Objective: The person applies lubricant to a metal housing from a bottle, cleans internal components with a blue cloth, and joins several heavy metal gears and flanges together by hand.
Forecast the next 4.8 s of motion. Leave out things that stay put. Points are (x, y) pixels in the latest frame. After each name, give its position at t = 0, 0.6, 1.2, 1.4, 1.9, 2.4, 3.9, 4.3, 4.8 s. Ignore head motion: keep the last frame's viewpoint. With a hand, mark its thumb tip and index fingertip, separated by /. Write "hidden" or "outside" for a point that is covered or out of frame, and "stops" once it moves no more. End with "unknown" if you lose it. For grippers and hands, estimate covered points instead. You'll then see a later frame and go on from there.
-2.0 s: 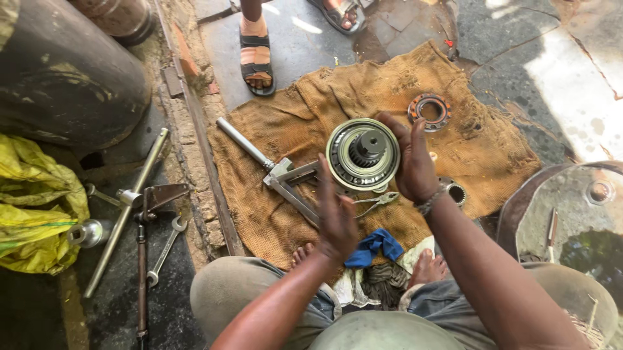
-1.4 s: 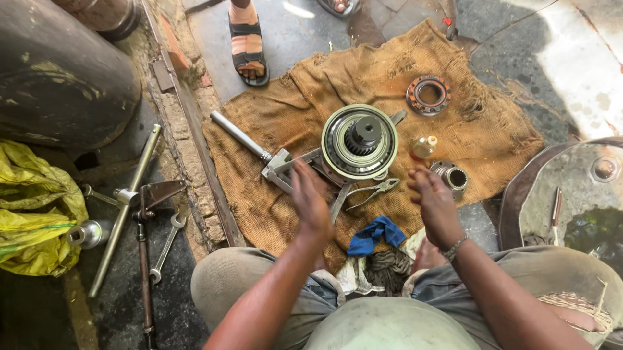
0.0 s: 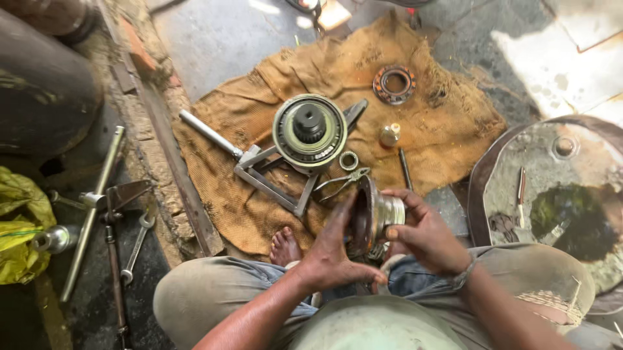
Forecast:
steel splined flange hub: (375, 216) (360, 244) (251, 280) (245, 252) (254, 253) (263, 255) (259, 259) (281, 256) (334, 254)
orange notched ring nut: (394, 85) (394, 85) (394, 85) (394, 85) (400, 96) (433, 56) (389, 214) (350, 221) (338, 230)
left hand: (379, 277)/(346, 189) (370, 303)/(310, 212) (320, 248)/(297, 203) (326, 221)/(311, 196) (296, 235)/(278, 222) (261, 273)/(249, 235) (247, 275)/(254, 227) (288, 292)/(264, 222) (265, 267)/(271, 227)
right hand: (389, 229)/(382, 193) (394, 244)/(367, 229) (382, 189)/(379, 187) (402, 131)/(411, 118) (385, 116)/(400, 107) (454, 63)/(446, 69) (396, 203)/(393, 203) (353, 234)/(352, 226) (349, 245)/(329, 236)

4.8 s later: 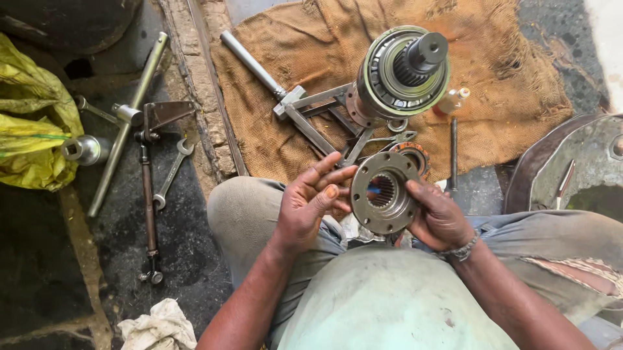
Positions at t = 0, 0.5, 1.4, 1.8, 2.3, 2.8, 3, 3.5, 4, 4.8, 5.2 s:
steel splined flange hub: (386, 192) (353, 193) (318, 175) stops
orange notched ring nut: (410, 158) (410, 158) (426, 152) (431, 150) (442, 74) (407, 84) (406, 83) (405, 82) (407, 85) stops
left hand: (331, 187)/(336, 152) (375, 238)/(326, 150) (308, 175)/(303, 156) (312, 175)/(308, 155) (307, 175)/(305, 156) (307, 175)/(306, 158) (307, 176)/(304, 159) (306, 176)/(302, 158) (306, 175)/(306, 160) stops
right hand: (410, 182)/(385, 174) (366, 195)/(362, 170) (376, 188)/(402, 161) (415, 171)/(438, 133) (425, 134)/(460, 12) (395, 134)/(418, 29) (395, 134)/(419, 24) (397, 134)/(429, 17) (404, 139)/(454, 37) (399, 137)/(443, 53) (400, 139)/(446, 52)

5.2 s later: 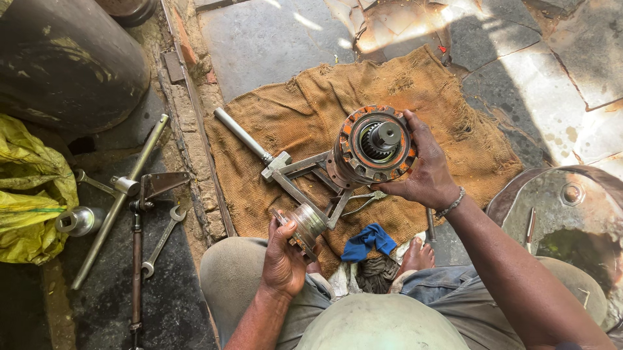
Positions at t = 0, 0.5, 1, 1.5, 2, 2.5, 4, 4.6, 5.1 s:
steel splined flange hub: (302, 228) (306, 227) (328, 234) (336, 235) hidden hidden (302, 229) stops
orange notched ring nut: (378, 143) (362, 122) stops
small clear oil bottle: (419, 151) (419, 151) (419, 151) (419, 151) (419, 151) (418, 148) (323, 243) (294, 256) (299, 247)
left hand: (292, 226)/(290, 211) (293, 228)/(288, 205) (322, 247)/(314, 201) (339, 250)/(320, 203) (365, 181)/(340, 156) (375, 148)/(351, 131) (293, 244)/(284, 196) (310, 250)/(285, 198) (307, 244)/(285, 197)
right hand: (375, 188)/(407, 111) (387, 193)/(432, 132) (342, 244)/(334, 211) (362, 235)/(350, 213) (391, 182)/(411, 174) (385, 169)/(400, 167) (381, 215)/(378, 183) (368, 213)/(347, 196) (370, 203)/(349, 195)

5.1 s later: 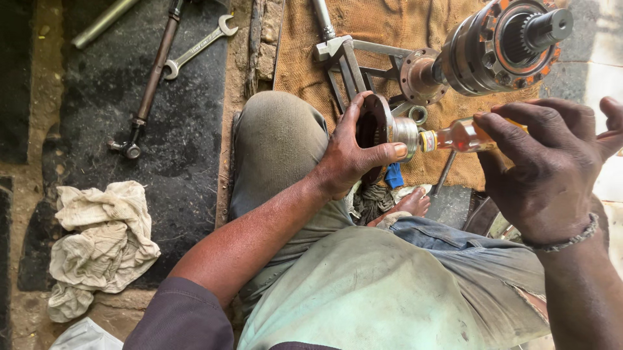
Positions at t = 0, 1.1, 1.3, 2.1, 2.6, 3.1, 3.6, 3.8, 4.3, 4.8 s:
steel splined flange hub: (386, 137) (386, 136) (386, 135) (388, 135) (391, 139) (393, 140) (387, 139) (384, 139) (387, 138) (395, 148)
small clear oil bottle: (472, 135) (465, 132) (464, 132) (470, 127) (475, 126) (477, 127) (463, 137) (455, 143) (469, 158) (469, 165)
left hand: (400, 152)/(382, 96) (399, 147)/(386, 98) (398, 147)/(386, 98) (399, 148)/(389, 98) (403, 152)/(392, 102) (404, 160)/(389, 101) (397, 147)/(383, 104) (393, 143)/(382, 108) (387, 145)/(376, 109) (401, 158)/(377, 116)
right hand: (486, 148)/(483, 125) (497, 142)/(485, 115) (498, 144)/(484, 113) (499, 136)/(491, 113) (504, 135)/(494, 114) (501, 136)/(493, 115) (478, 149)/(477, 126) (472, 155)/(467, 139) (436, 173)/(464, 150) (448, 168)/(463, 166)

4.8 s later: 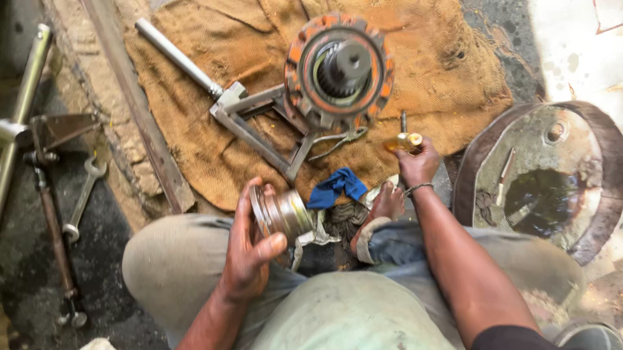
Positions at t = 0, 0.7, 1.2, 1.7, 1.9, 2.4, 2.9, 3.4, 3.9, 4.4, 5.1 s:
steel splined flange hub: (281, 216) (281, 208) (287, 235) (289, 247) (287, 246) (289, 251) (272, 239) (283, 234) (279, 233) (290, 255) (300, 270)
small clear oil bottle: (404, 144) (398, 133) (400, 141) stops
left hand: (275, 241)/(260, 181) (283, 226)/(265, 177) (277, 260)/(270, 184) (282, 287)/(271, 192) (278, 282)/(269, 191) (284, 295)/(270, 192) (294, 280)/(238, 187) (270, 261)/(263, 186) (258, 247)/(270, 190) (312, 298)/(256, 211) (317, 308)/(277, 218)
right hand: (393, 146)/(407, 137) (400, 144)/(420, 130) (335, 283)/(322, 258) (316, 269)/(296, 227) (316, 302)/(300, 262) (334, 222)/(304, 218) (365, 216)/(320, 246) (299, 277)/(290, 225) (311, 278)/(298, 242) (344, 205)/(309, 221) (331, 264)/(313, 222)

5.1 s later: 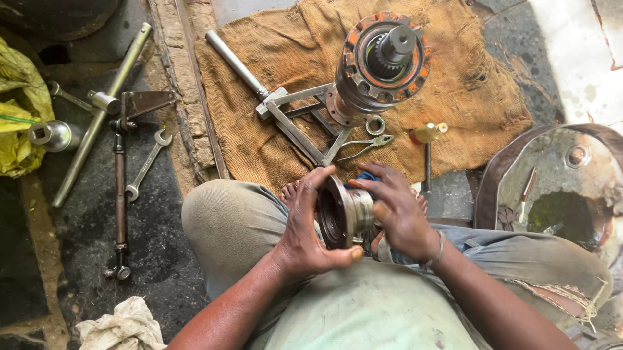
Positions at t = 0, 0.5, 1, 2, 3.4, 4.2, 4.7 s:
steel splined flange hub: (345, 213) (326, 195) (313, 188) (354, 213) (340, 206) (346, 212) (351, 210)
left hand: (356, 250)/(329, 165) (316, 196)/(315, 164) (273, 169)/(334, 173) (363, 248)/(334, 169) (334, 227)/(321, 165) (363, 248)/(325, 168) (354, 254)/(324, 160)
right hand: (372, 209)/(354, 182) (347, 233)/(342, 200) (344, 235)/(340, 176) (403, 183)/(352, 180) (351, 248)/(353, 186) (381, 252)/(371, 224) (393, 203)/(360, 201)

